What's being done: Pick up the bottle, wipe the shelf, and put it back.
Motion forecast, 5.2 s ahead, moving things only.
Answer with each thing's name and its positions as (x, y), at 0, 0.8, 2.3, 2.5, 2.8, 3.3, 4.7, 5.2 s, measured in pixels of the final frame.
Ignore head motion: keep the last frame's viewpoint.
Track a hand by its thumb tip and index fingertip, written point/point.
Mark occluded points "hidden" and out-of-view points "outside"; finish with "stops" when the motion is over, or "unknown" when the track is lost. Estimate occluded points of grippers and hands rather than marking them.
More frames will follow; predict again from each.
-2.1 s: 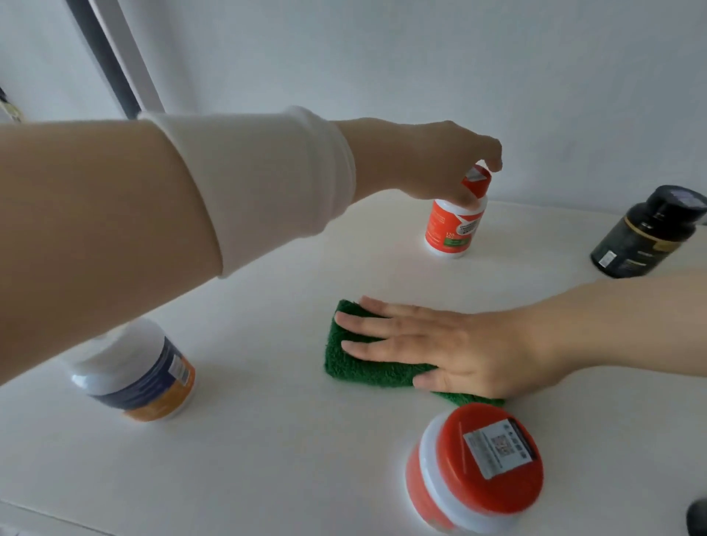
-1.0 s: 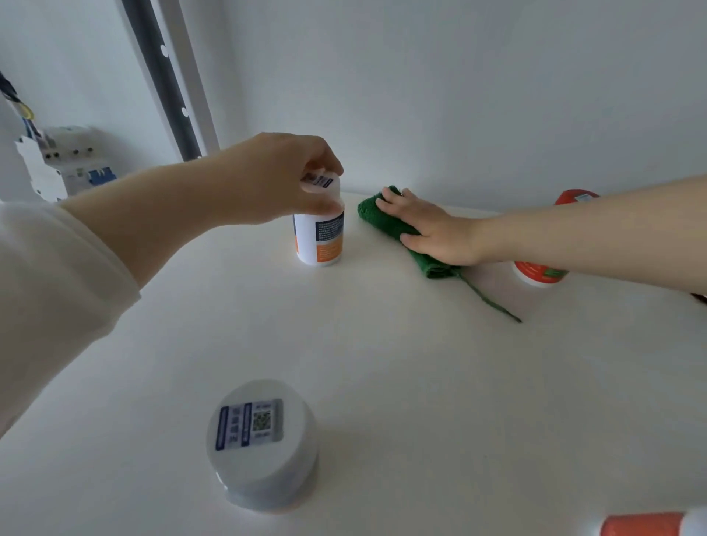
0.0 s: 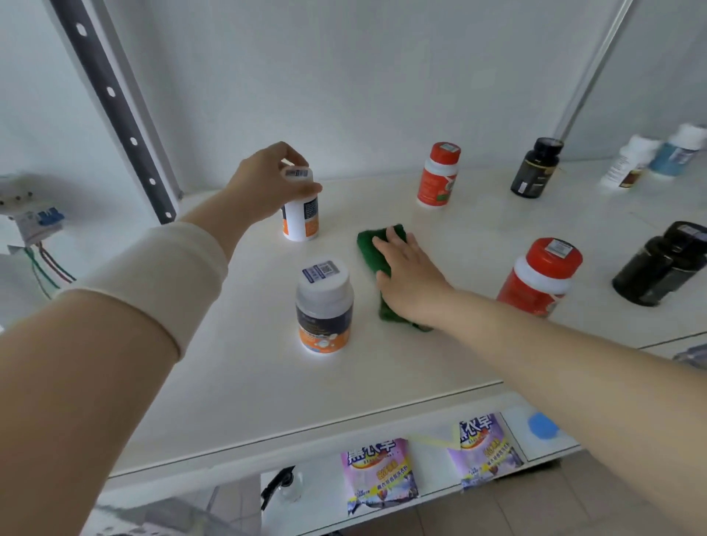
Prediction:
green rag: (387, 276) (428, 284) (393, 270) (368, 331) (400, 335) (288, 284) (207, 351) (393, 277)
large white bottle with navy and orange label: (325, 307) (325, 307) (241, 310) (274, 318) (331, 341) (335, 344) (171, 227) (304, 268)
left hand: (320, 181)/(305, 164) (363, 216)/(357, 192) (256, 290)/(225, 238) (298, 310)/(272, 255) (361, 340)/(341, 286) (374, 342)/(354, 283) (182, 184)/(138, 141) (331, 249)/(305, 201)
right hand: (378, 266)/(374, 228) (436, 269)/(427, 228) (382, 262)/(383, 229) (356, 330)/(329, 285) (378, 331)/(351, 293) (323, 319)/(275, 294) (175, 322)/(155, 285) (384, 268)/(383, 233)

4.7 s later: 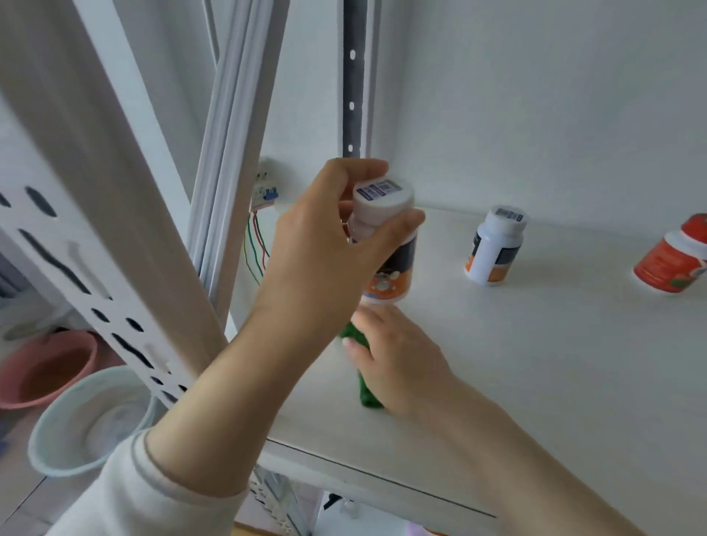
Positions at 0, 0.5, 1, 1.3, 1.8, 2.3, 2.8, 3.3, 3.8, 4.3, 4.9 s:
green rag: (361, 359) (579, 363) (492, 353) (347, 532) (482, 363) outside outside outside outside outside outside
large white bottle with navy and orange label: (383, 241) (505, 332) (447, 293) (434, 276) (441, 297) (531, 346) (625, 418) (604, 418) stops
small red bottle with red cap: (675, 257) (675, 257) (675, 257) (675, 257) (675, 257) (675, 257) (675, 257) (675, 257) (675, 257) (682, 256) (660, 229)
left hand: (422, 209)/(398, 162) (562, 325)/(542, 258) (494, 268)/(477, 212) (488, 250)/(456, 190) (497, 269)/(468, 202) (594, 337)/(573, 272) (699, 424)/(694, 365) outside outside outside (705, 214)/(690, 187)
right hand: (347, 322)/(338, 281) (574, 348)/(582, 306) (485, 341)/(487, 294) (370, 517)/(306, 480) (470, 359)/(456, 307) (588, 521)/(546, 481) outside outside outside outside outside/(679, 262)

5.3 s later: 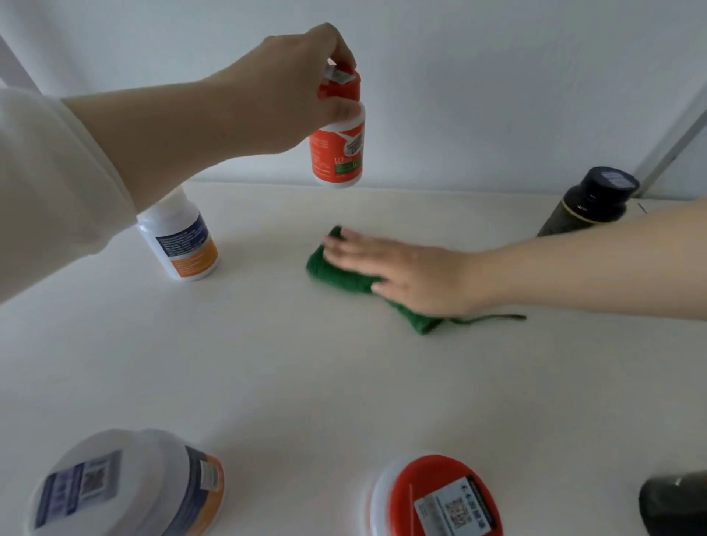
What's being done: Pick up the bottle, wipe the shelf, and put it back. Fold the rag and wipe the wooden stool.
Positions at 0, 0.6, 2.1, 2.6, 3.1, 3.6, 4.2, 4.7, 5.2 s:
green rag: (370, 284) (383, 287) (488, 364) outside outside hidden outside outside outside
small red bottle with red cap: (338, 129) (340, 134) (412, 235) (423, 232) (422, 225) (422, 225) hidden hidden hidden
left hand: (360, 96)/(350, 56) (365, 90)/(351, 47) (446, 214)/(437, 173) (454, 212)/(443, 172) (479, 139)/(445, 67) unknown
right hand: (373, 279)/(324, 242) (383, 287)/(331, 252) (492, 349)/(435, 282) outside/(469, 463) outside unknown

